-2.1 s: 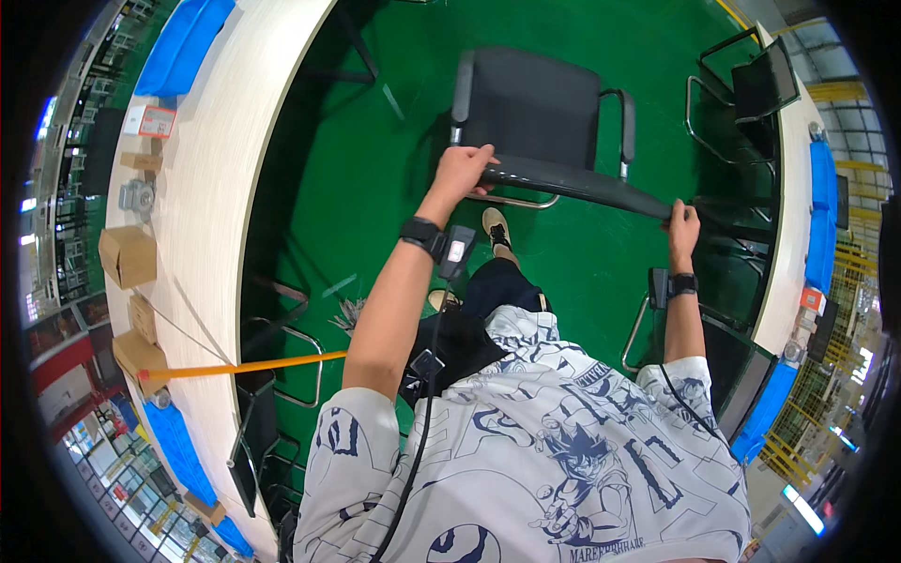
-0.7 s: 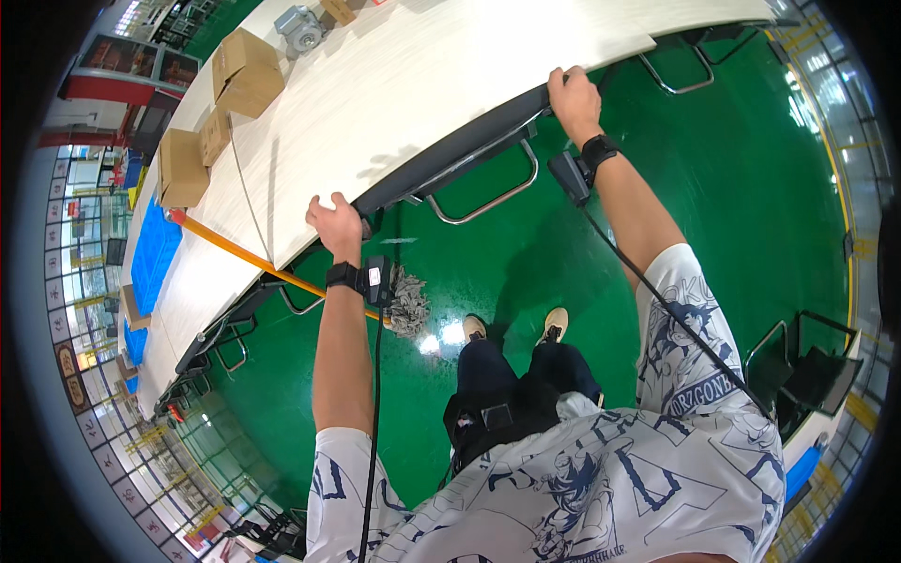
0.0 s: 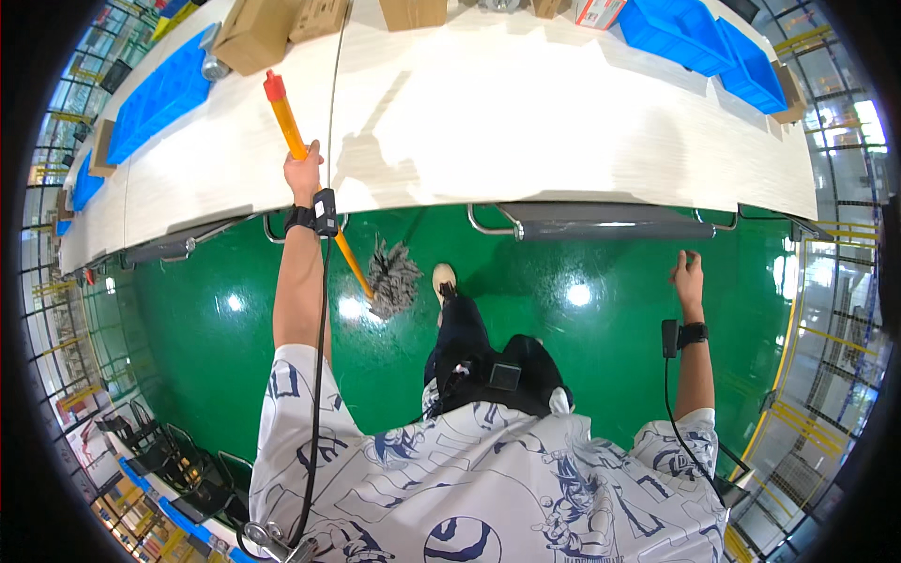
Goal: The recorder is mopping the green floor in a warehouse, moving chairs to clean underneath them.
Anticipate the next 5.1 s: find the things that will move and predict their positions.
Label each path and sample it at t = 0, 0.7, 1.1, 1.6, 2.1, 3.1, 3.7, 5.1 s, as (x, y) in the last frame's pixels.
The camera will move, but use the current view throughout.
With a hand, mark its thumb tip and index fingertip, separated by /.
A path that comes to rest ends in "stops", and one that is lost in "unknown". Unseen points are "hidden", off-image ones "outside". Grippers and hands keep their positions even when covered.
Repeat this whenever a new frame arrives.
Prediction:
string mop with orange handle: (324, 208) (479, 300) (506, 322) (580, 322) (649, 305) (552, 360) (586, 363) (618, 398)
left hand: (318, 138)/(311, 147) (533, 300)/(529, 297) (554, 330)/(534, 320) (585, 316)/(583, 319) (684, 304)/(686, 311) (574, 356)/(574, 361) (630, 360)/(632, 358) (670, 407)/(674, 410)
right hand: (684, 247)/(686, 249) (639, 292)/(626, 284) (614, 352)/(610, 341) (720, 349)/(715, 340) (786, 340)/(788, 335) (670, 384)/(670, 373) (724, 381)/(728, 378) (727, 458)/(734, 454)

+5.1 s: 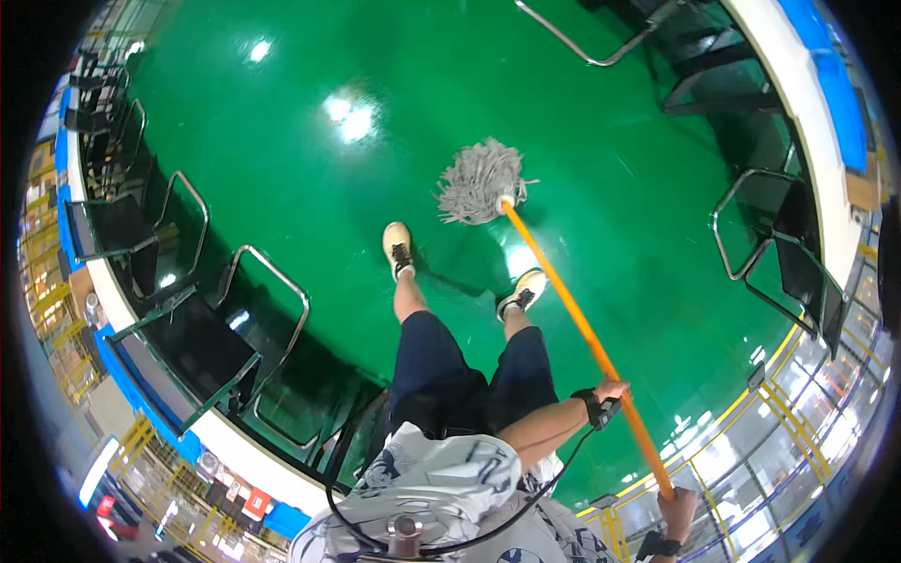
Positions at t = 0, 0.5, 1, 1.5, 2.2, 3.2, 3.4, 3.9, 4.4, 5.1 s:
string mop with orange handle: (580, 321) (364, 150) (331, 186) (549, 332) (256, 197) (472, 373) (367, 311) (230, 248) (425, 366) (297, 300)
left hand: (631, 381)/(630, 390) (427, 173)/(428, 181) (410, 203)/(402, 201) (596, 340)/(598, 353) (293, 180)/(297, 188) (535, 387)/(537, 393) (455, 314)/(461, 324) (265, 239)/(268, 243) (501, 373)/(499, 378) (365, 288)/(366, 296)
right hand: (662, 499)/(672, 500) (476, 299)/(491, 291) (448, 294)/(455, 275) (679, 482)/(688, 480) (308, 311)/(318, 291) (595, 508)/(597, 514) (521, 457)/(526, 463) (271, 321)/(279, 309) (539, 486)/(547, 475) (400, 402)/(398, 402)

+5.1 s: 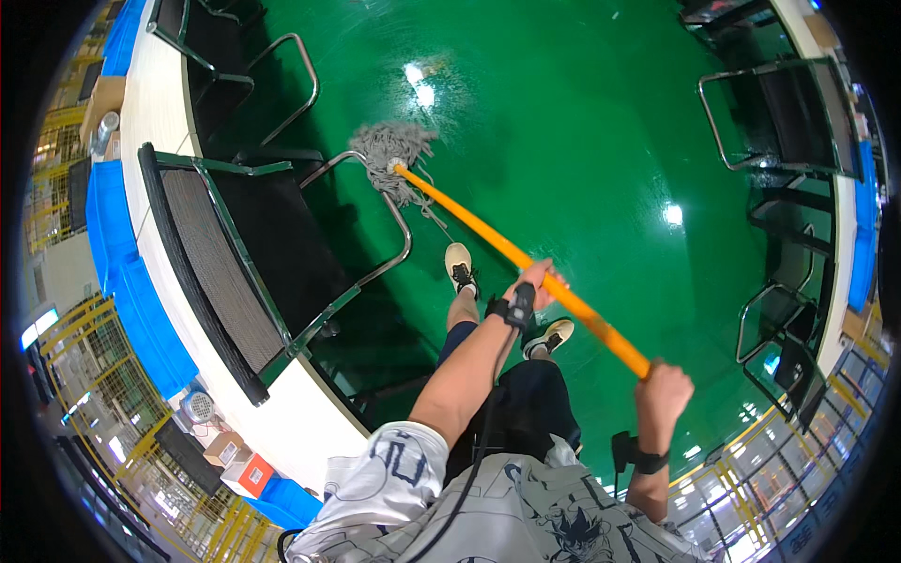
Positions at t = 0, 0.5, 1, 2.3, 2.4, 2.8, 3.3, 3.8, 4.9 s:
string mop with orange handle: (504, 246) (522, 255) (534, 231) outside outside (211, 42) (223, 61) stops
black armchair with chrome frame: (260, 260) (260, 260) (260, 260) (260, 260) (260, 260) (260, 260) (260, 260) (256, 238) (315, 229)
left hand: (548, 258)/(550, 266) (587, 279)/(593, 290) (599, 252)/(602, 267) outside outside (204, 123)/(219, 116) (310, 397)/(322, 378) (259, 383)/(267, 374) (428, 235)/(426, 241)
right hand: (654, 372)/(660, 371) (686, 385)/(690, 386) (680, 389)/(689, 391) unknown

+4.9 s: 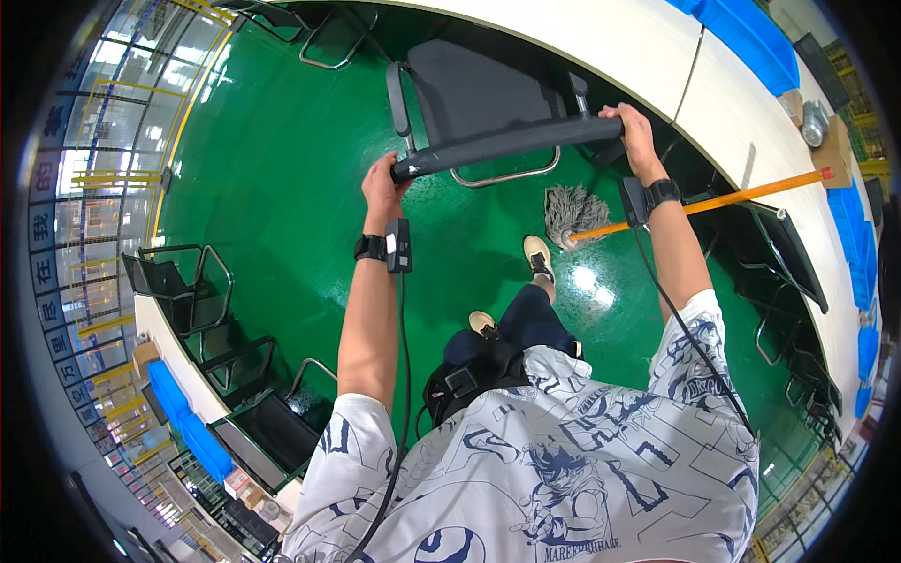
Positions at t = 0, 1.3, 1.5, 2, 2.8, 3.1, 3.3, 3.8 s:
string mop with orange handle: (690, 208) (690, 208) (690, 208) (690, 208) (691, 222) (685, 171) (703, 135) (710, 207)
black armchair with chrome frame: (486, 113) (394, 216) (377, 266) (339, 332) (331, 351) stops
left hand: (390, 149)/(395, 146) (310, 335)/(328, 336) (317, 403)/(332, 399) (338, 431)/(340, 421) (362, 253)/(375, 257) (384, 243)/(394, 246) (382, 214)/(394, 215) (471, 132)/(480, 139)
right hand: (624, 101)/(611, 111) (455, 177)/(452, 193) (403, 252)/(404, 262) (378, 345)/(375, 325) (756, 208)/(756, 205) (740, 132)/(740, 130) (770, 97)/(769, 90) (770, 266)/(769, 267)

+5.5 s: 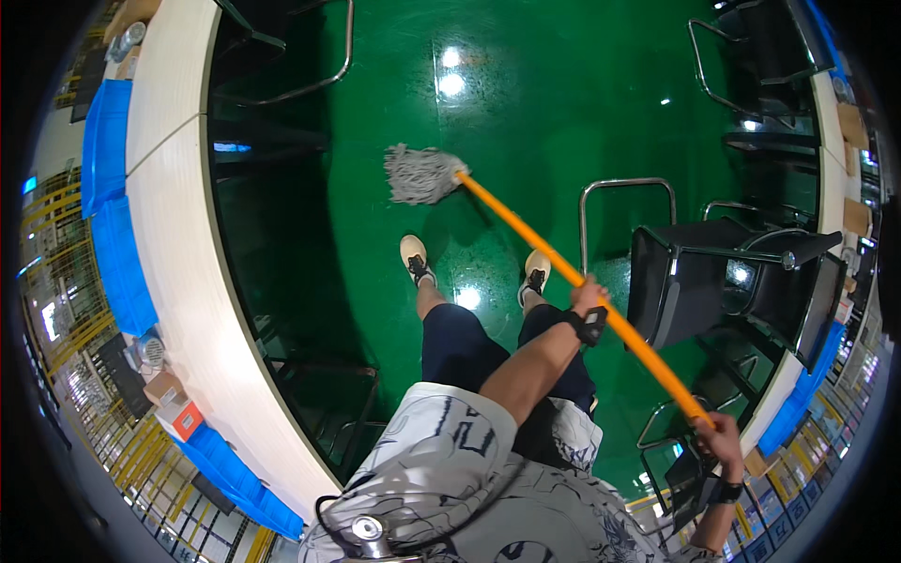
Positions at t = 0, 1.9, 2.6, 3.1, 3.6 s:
string mop with orange handle: (560, 265) (445, 267) (324, 326) (521, 335) (311, 349)
left hand: (588, 268)/(592, 277) (460, 250)/(472, 257) (325, 297)/(325, 302) (573, 338)/(578, 347) (292, 315)/(297, 315)
right hand: (699, 418)/(696, 425) (651, 309)/(671, 297) (423, 362)/(423, 357) unknown

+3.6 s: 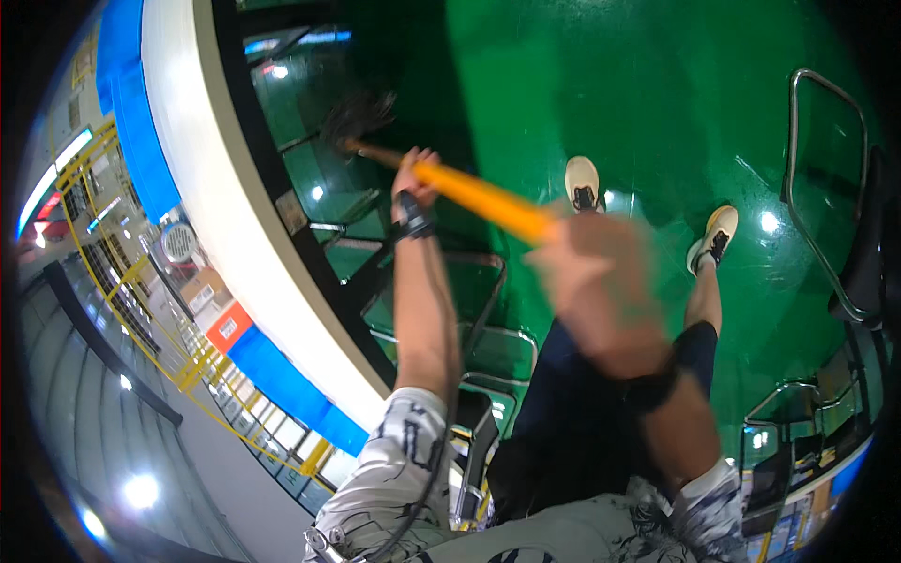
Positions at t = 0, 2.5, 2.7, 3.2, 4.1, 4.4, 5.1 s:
string mop with orange handle: (429, 175) (711, 328) (630, 316) (445, 304) (663, 319) (464, 320) (757, 405)
left hand: (404, 150)/(412, 152) (758, 342)/(759, 352) (638, 296)/(649, 302) (417, 263)/(421, 265) (669, 305)/(674, 314) (453, 267)/(455, 273) (763, 385)/(760, 386)

